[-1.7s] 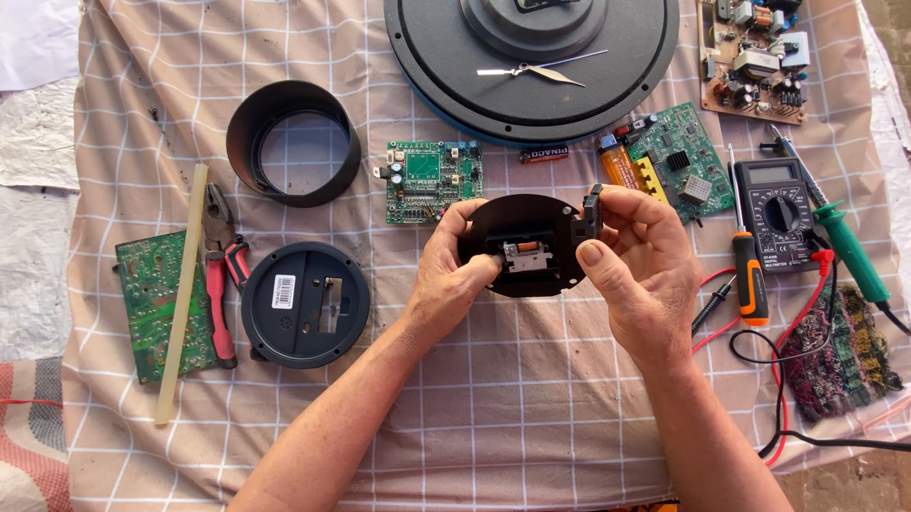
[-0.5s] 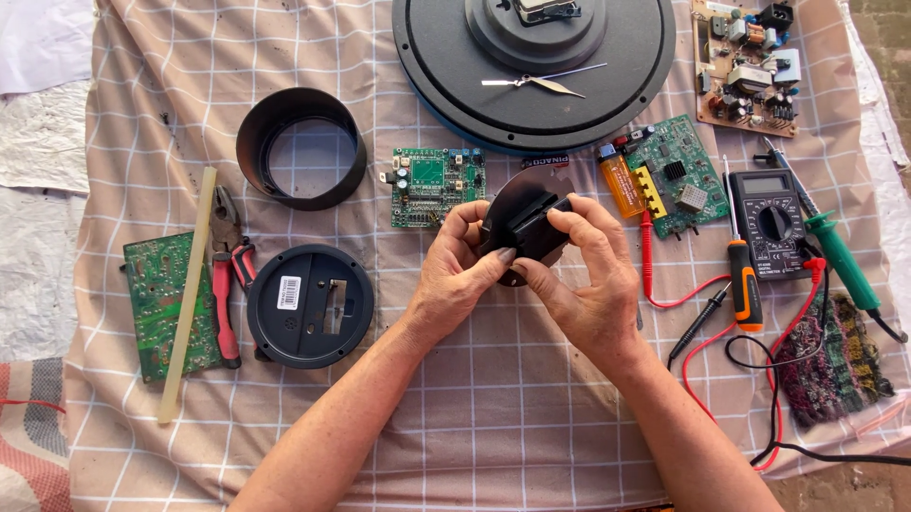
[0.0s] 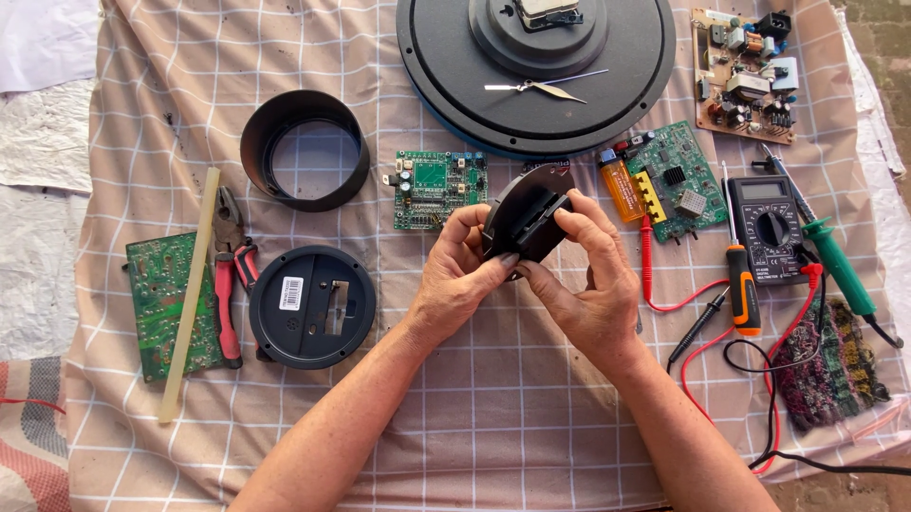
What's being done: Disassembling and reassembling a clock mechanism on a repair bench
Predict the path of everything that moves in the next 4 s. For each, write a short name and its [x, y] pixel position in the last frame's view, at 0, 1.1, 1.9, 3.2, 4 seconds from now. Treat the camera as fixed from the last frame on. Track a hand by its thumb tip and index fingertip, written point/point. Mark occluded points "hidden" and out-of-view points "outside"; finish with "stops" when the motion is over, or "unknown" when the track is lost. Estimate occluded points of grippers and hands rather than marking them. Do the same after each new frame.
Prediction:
black plastic clock movement cover: [542, 228] [545, 221] [562, 217] stops
left hand: [513, 255]/[499, 222] [527, 266]/[509, 225] [542, 273]/[521, 235] [549, 279]/[526, 234] [546, 276]/[525, 224]
right hand: [518, 263]/[564, 212] [524, 262]/[564, 201] [550, 263]/[579, 193] [541, 260]/[570, 187] [537, 256]/[571, 187]

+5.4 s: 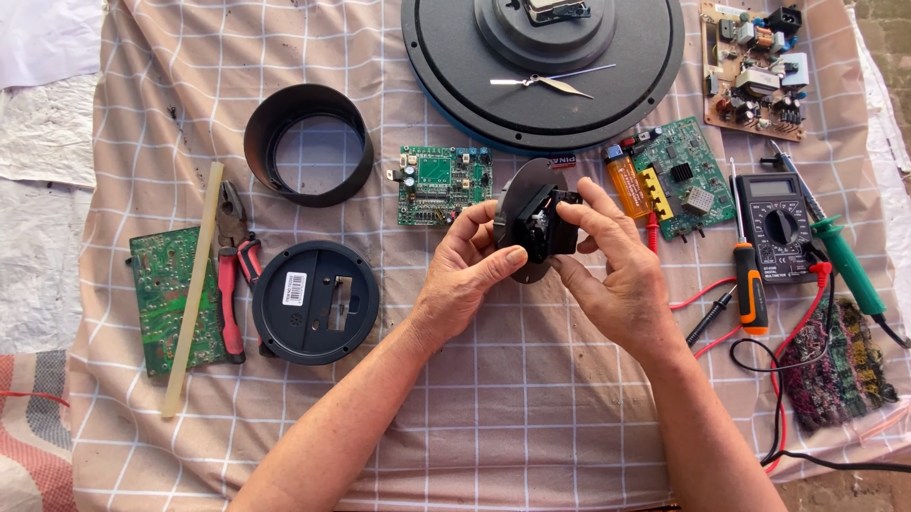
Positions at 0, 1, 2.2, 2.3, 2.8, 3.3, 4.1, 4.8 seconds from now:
small round black clock with white dial: [530, 220] [537, 229] [536, 237] [536, 238] [535, 241] stops
black plastic clock movement cover: [564, 223] [569, 233] [551, 245] [550, 246] [550, 248] stops
right hand: [549, 254]/[564, 203] [571, 255]/[576, 206] [567, 255]/[546, 222] [567, 257]/[544, 223] [572, 257]/[542, 222] [573, 259]/[545, 221] [565, 259]/[545, 223] [566, 265]/[541, 231]

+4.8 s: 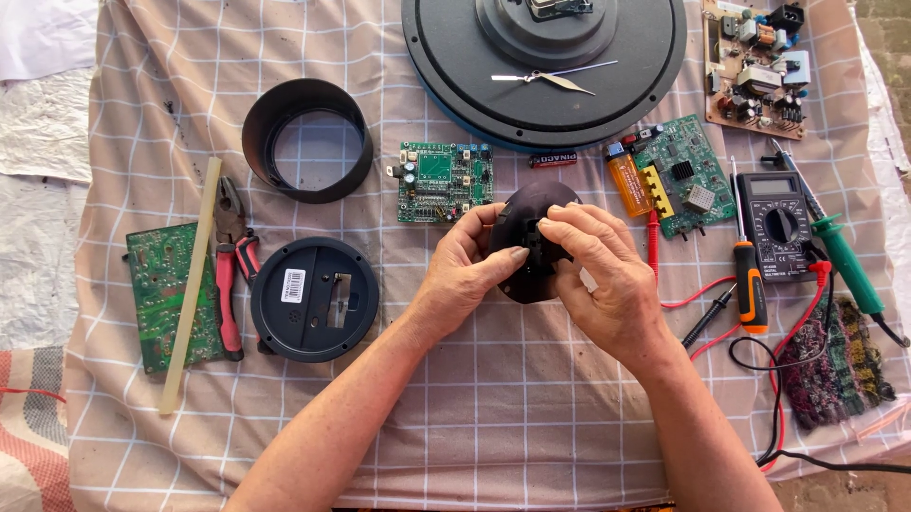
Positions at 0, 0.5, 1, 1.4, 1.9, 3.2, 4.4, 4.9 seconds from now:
left hand: [523, 249]/[514, 211] [525, 252]/[518, 212] [524, 252]/[519, 213] [528, 254]/[523, 214] [527, 255]/[524, 217] [531, 255]/[524, 215] [539, 269]/[513, 217] [528, 263]/[518, 223]
right hand: [567, 261]/[543, 226] [564, 262]/[545, 225] [566, 261]/[552, 224] [567, 265]/[549, 228] [565, 265]/[548, 229] [559, 265]/[557, 227] [583, 252]/[616, 183] [564, 268]/[592, 196]

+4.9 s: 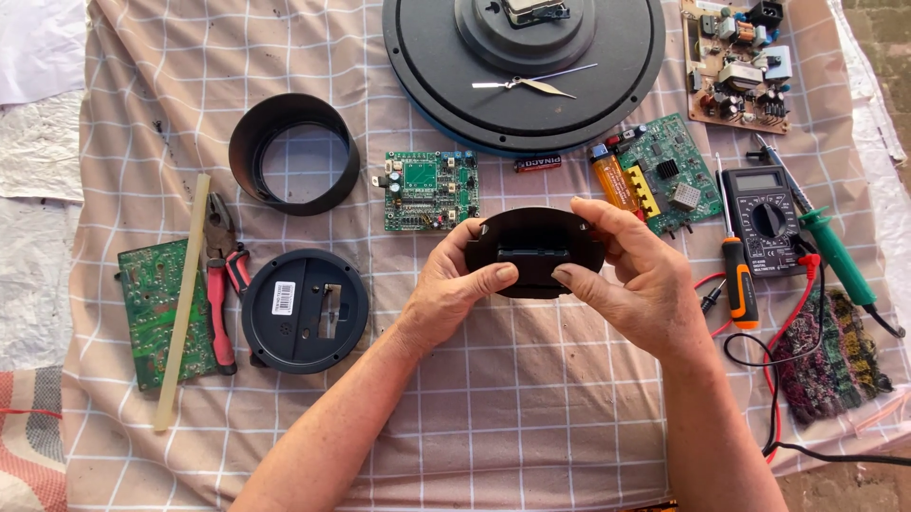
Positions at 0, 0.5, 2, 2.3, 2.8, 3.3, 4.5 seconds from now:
small round black clock with white dial: [534, 252] [527, 255] [526, 281] [527, 282] [529, 275] [541, 258] [519, 242]
black plastic clock movement cover: [532, 266] [526, 268] [522, 268] [523, 269] [530, 264] [547, 245] [537, 242]
left hand: [514, 268]/[504, 229] [508, 258]/[494, 235] [496, 237]/[504, 219] [497, 237]/[504, 219] [499, 230]/[507, 210] [485, 223]/[503, 211] [531, 264]/[508, 231]
right hand: [549, 271]/[574, 199] [546, 267]/[567, 207] [543, 256]/[541, 239] [545, 256]/[543, 243] [541, 248]/[542, 231] [565, 224]/[563, 214] [533, 237]/[543, 227]

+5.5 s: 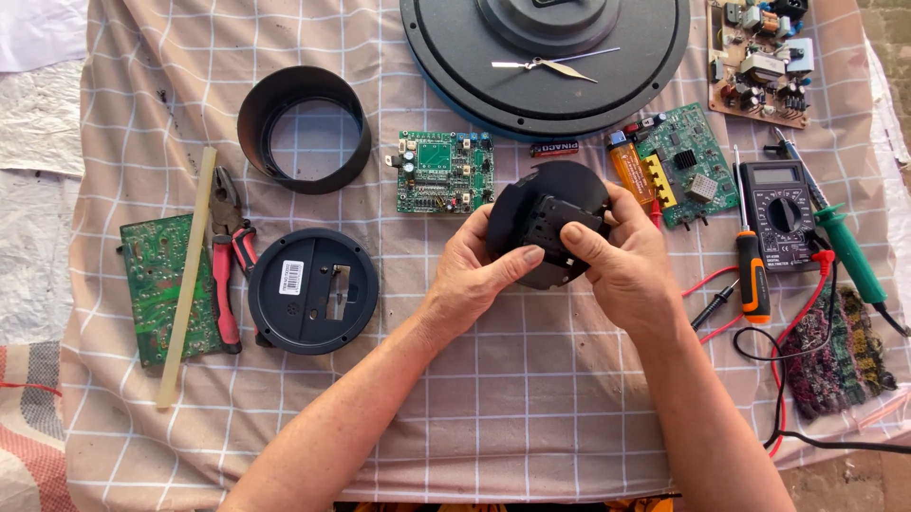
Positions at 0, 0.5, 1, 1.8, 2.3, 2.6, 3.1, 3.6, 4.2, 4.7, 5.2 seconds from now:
small round black clock with white dial: [549, 225] [547, 230] [551, 235] [537, 248] [537, 250] [537, 252] [534, 250] [541, 239] [575, 209] [526, 236] [543, 252]
black plastic clock movement cover: [562, 228] [559, 237] [558, 240] [537, 253] [536, 255] [536, 257] [533, 257] [543, 239] [559, 217] hidden hidden
left hand: [545, 250]/[530, 218] [534, 232]/[527, 230] [529, 232]/[522, 231] [534, 236]/[515, 227] [530, 229]/[516, 229] [525, 232]/[509, 233] [525, 227]/[510, 230] [491, 214]/[496, 203] [513, 240]/[510, 195] [473, 212]/[523, 199] [506, 226]/[544, 220]
right hand: [563, 227]/[582, 183] [557, 230]/[580, 179] [562, 233]/[587, 191] [544, 244]/[570, 199] [553, 234]/[564, 201] [547, 237]/[563, 205] [547, 235]/[560, 206] [573, 220]/[574, 194] [549, 243]/[605, 203] [589, 238]/[597, 224] [564, 233]/[577, 193]

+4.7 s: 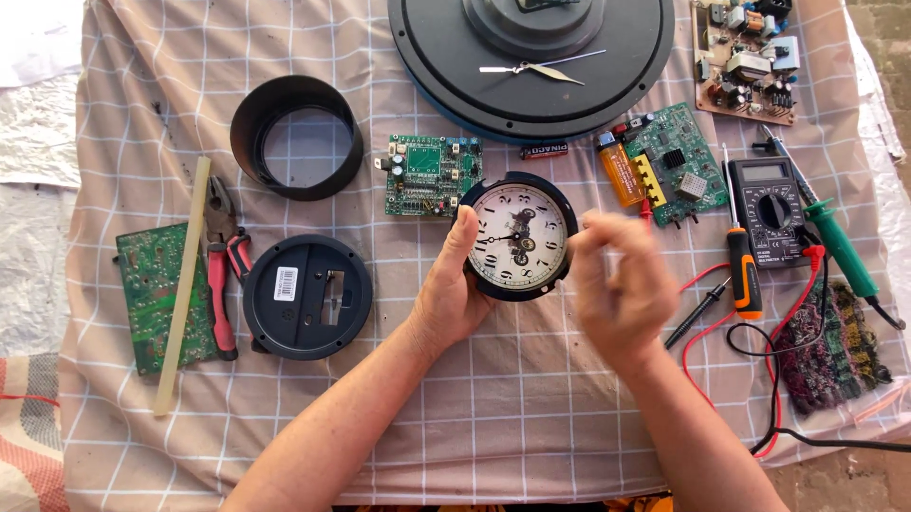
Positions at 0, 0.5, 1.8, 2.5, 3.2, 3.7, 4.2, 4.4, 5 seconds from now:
small round black clock with white dial: [517, 236] [533, 251] [556, 251] [548, 251] [553, 243] [555, 245] [554, 267] [539, 268] [510, 270]
left hand: [463, 213]/[513, 200] [496, 227]/[534, 220] [543, 259]/[536, 247] [538, 256]/[533, 231] [546, 250]/[542, 224] [540, 252]/[529, 229] [531, 284]/[522, 262] [518, 280]/[513, 272] [489, 294]/[496, 274]
right hand: [577, 236]/[584, 222] [553, 232]/[566, 192] [561, 223]/[568, 213] [562, 219]/[565, 204] [571, 211]/[561, 198] [577, 212]/[579, 198] [574, 238]/[573, 234] [575, 229]/[565, 226] [829, 39]/[827, 58]

